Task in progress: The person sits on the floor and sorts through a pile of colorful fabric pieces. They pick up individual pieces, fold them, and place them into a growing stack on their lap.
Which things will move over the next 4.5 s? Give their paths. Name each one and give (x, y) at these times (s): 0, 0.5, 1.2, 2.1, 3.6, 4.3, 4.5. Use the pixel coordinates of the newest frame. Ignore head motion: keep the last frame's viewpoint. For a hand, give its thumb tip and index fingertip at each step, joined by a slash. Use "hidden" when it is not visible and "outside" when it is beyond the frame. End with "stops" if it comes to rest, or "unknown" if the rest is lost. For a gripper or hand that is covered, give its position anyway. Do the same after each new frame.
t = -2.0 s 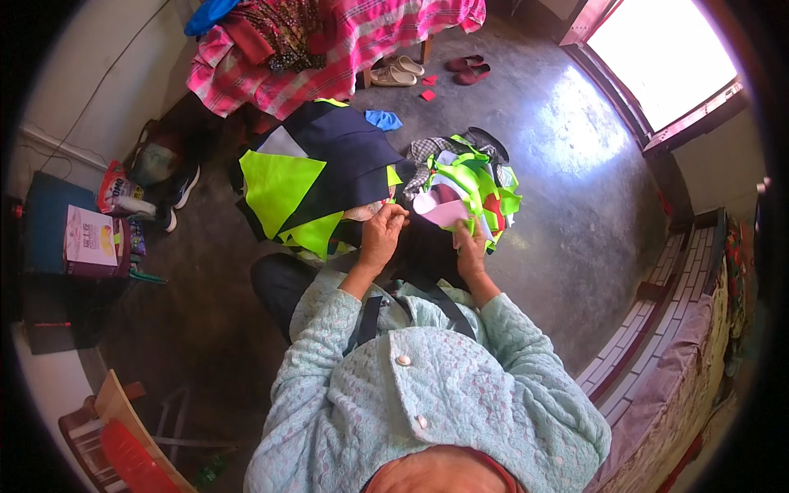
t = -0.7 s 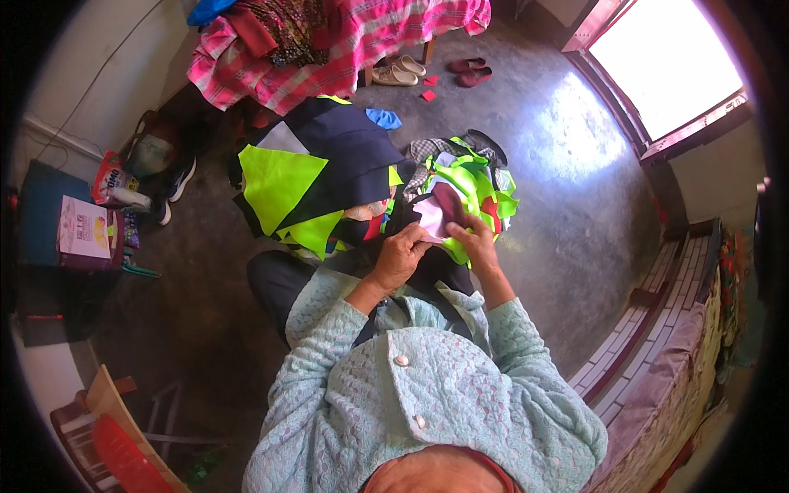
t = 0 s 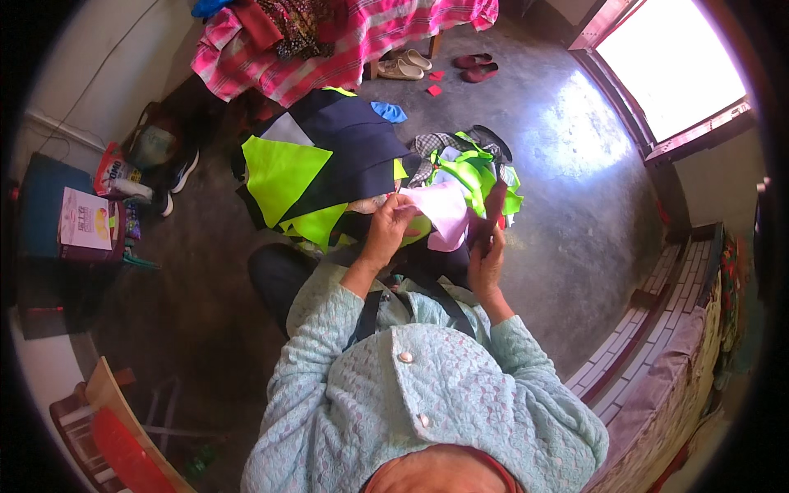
pale pink fabric piece: (441, 211) (423, 201) (347, 132) (356, 168) (352, 189) stops
maroon fabric piece: (488, 214) (453, 222) (444, 219) (471, 213) (466, 197) stops
left hand: (415, 209)/(416, 208) (412, 200)/(418, 195) (303, 173)/(301, 167) (349, 162)/(339, 137) (348, 177)/(326, 147) stops
right hand: (476, 243)/(492, 224) (441, 263)/(438, 257) (445, 260)/(441, 256) (494, 210)/(493, 207) (385, 287)/(386, 281) (389, 292)/(386, 281) (405, 287)/(402, 276)

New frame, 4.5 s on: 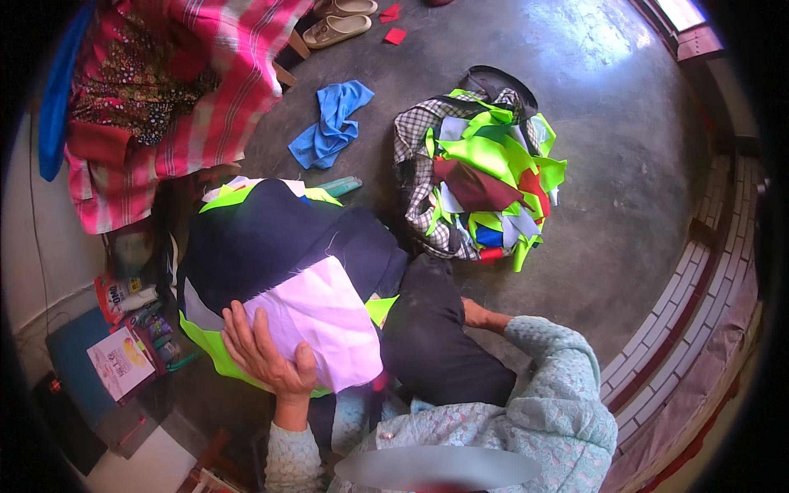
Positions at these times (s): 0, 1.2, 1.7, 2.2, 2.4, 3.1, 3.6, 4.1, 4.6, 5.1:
pale pink fabric piece: (323, 320) (318, 329) (321, 321) (322, 318) (316, 318) (313, 320) (291, 349) stops
neon green fabric piece: (485, 154) (483, 153) (513, 154) (555, 151) (544, 201) (435, 373) (438, 388) (425, 391) (341, 444) (203, 282)
left hand: (302, 342)/(260, 309) (304, 347)/(259, 316) (304, 340)/(259, 308) (305, 327)/(264, 299) (306, 319)/(260, 293) (307, 314)/(259, 285) (435, 372)/(418, 345) (430, 409)/(431, 388) (346, 431)/(339, 396) (195, 287)/(185, 277)
right hand: (446, 317)/(438, 304) (494, 178)/(514, 159) (527, 169)/(530, 164) (588, 142)/(578, 135) (573, 177)/(563, 161) (476, 344)/(462, 340) (475, 341)/(465, 335) (471, 341)/(468, 333) stops

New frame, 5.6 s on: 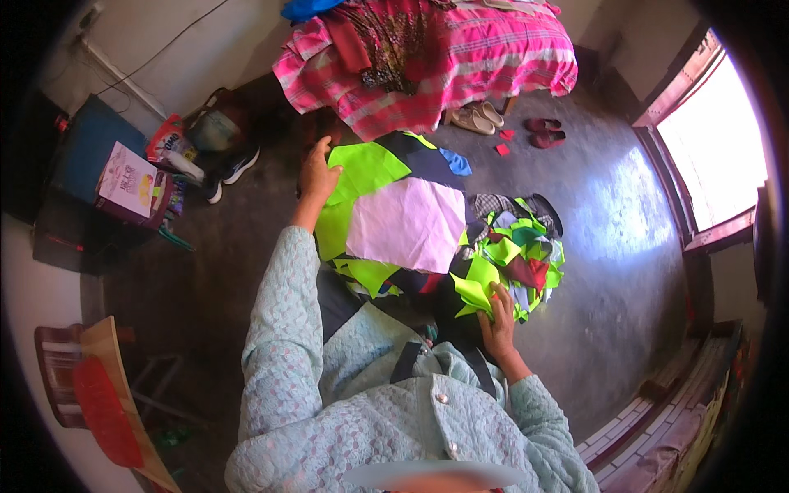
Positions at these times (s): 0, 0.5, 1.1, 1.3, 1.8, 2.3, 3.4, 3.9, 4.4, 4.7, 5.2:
neon green fabric piece: (476, 286) (481, 288) (483, 286) (481, 292) (483, 291) (488, 289) (417, 158) (427, 158) (415, 157) stops
neon green fabric piece: hidden hidden hidden hidden hidden (471, 306) (482, 284) stops
left hand: (340, 166)/(329, 139) (458, 296)/(456, 276) (469, 300)/(470, 284) (463, 301)/(458, 293) (464, 308)/(459, 302) (452, 284)/(450, 284) (383, 164)/(380, 151) (396, 158)/(414, 136) (370, 155)/(375, 139) (442, 231)/(448, 216) (463, 298)/(475, 288)

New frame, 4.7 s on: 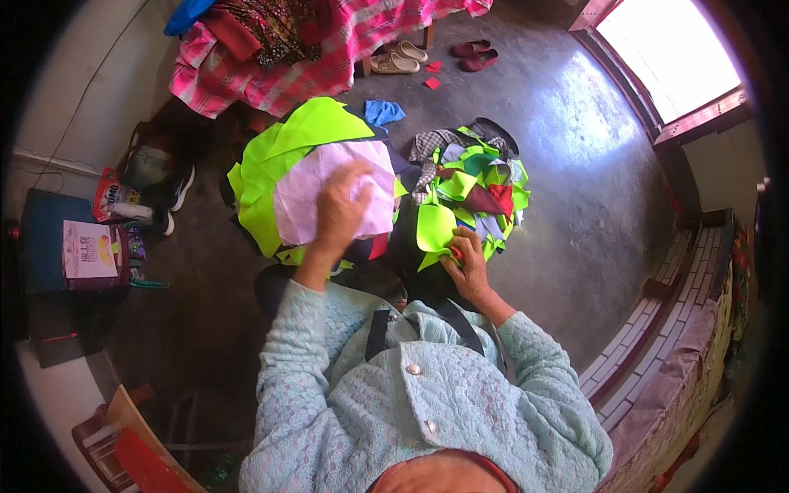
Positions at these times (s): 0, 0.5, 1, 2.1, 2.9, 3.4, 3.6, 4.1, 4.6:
neon green fabric piece: (435, 229) (435, 227) (434, 231) (420, 170) (333, 151) stops
small neon green fabric piece: hidden hidden hidden (445, 235) (440, 238) (439, 236) (444, 232) (446, 235) (399, 228)
red fabric piece: (456, 253) (456, 252) hidden (460, 251) (459, 249) (461, 247) (462, 243) (470, 244) (469, 237)
left hand: (371, 189)/(372, 172) (420, 250)/(430, 236) (418, 239)/(422, 231) (399, 142)/(398, 135) (315, 169)/(294, 154) (424, 244)/(411, 234) (435, 250)/(422, 249) (440, 255)/(429, 258) (394, 228)/(392, 236)
right hand: (444, 259)/(452, 243) (443, 257)/(452, 239) (446, 258)/(443, 236) (454, 250)/(454, 241) (454, 249)/(454, 238) (455, 250)/(457, 235) (456, 247)/(459, 234) (464, 244)/(465, 233) (467, 241)/(467, 232)

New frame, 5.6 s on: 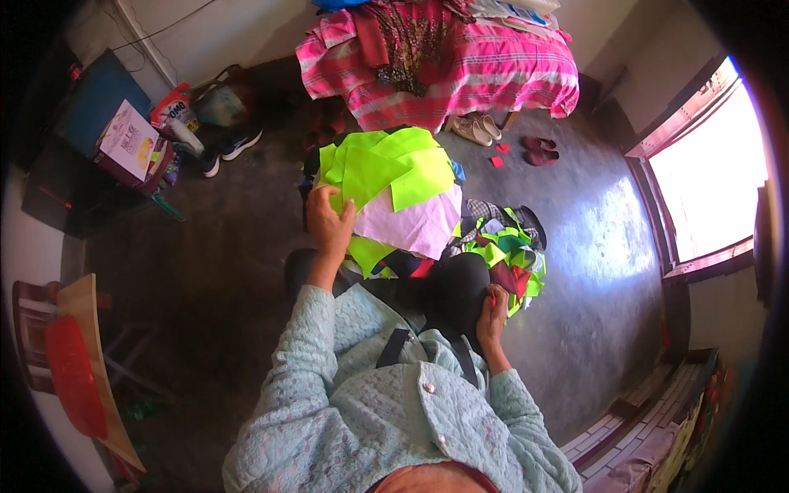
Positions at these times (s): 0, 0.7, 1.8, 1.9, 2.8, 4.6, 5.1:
red fabric piece: (492, 297) (501, 297) (458, 281) (455, 278) (383, 138) stops
neon green fabric piece: (489, 254) (489, 254) (489, 254) (489, 254) (489, 254) (505, 256) (508, 229)
left hand: (349, 202)/(337, 192) (364, 468)/outside (443, 286)/(439, 274) (439, 278)/(435, 272) (363, 138)/(358, 132) (421, 182)/(413, 157) (425, 179)/(415, 153)
right hand: (488, 297)/(491, 289) (524, 299)/(519, 284) (498, 271)/(474, 251) (499, 268)/(477, 253) (457, 299)/(461, 281) (499, 263)/(512, 258) (544, 272)/(526, 237)

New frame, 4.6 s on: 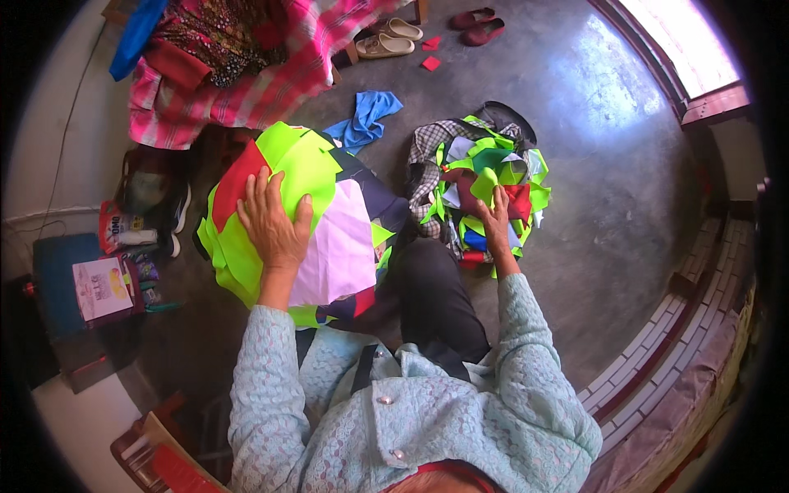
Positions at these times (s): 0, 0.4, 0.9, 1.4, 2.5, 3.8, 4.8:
neon green fabric piece: (485, 186) (442, 217) (386, 294) (395, 289) (287, 253) (247, 259) (247, 259)
left hand: (306, 197)/(279, 174) (310, 189)/(279, 167) (369, 290)/(372, 264) (378, 300)/(381, 294) (256, 259)/(242, 249) (306, 219)/(279, 195) unknown
right hand: (478, 203)/(495, 185) (516, 271)/(477, 209) (476, 300)/(407, 271) (488, 274)/(421, 260) (464, 262)/(424, 249) (538, 239)/(529, 226) (507, 236)/(503, 237)

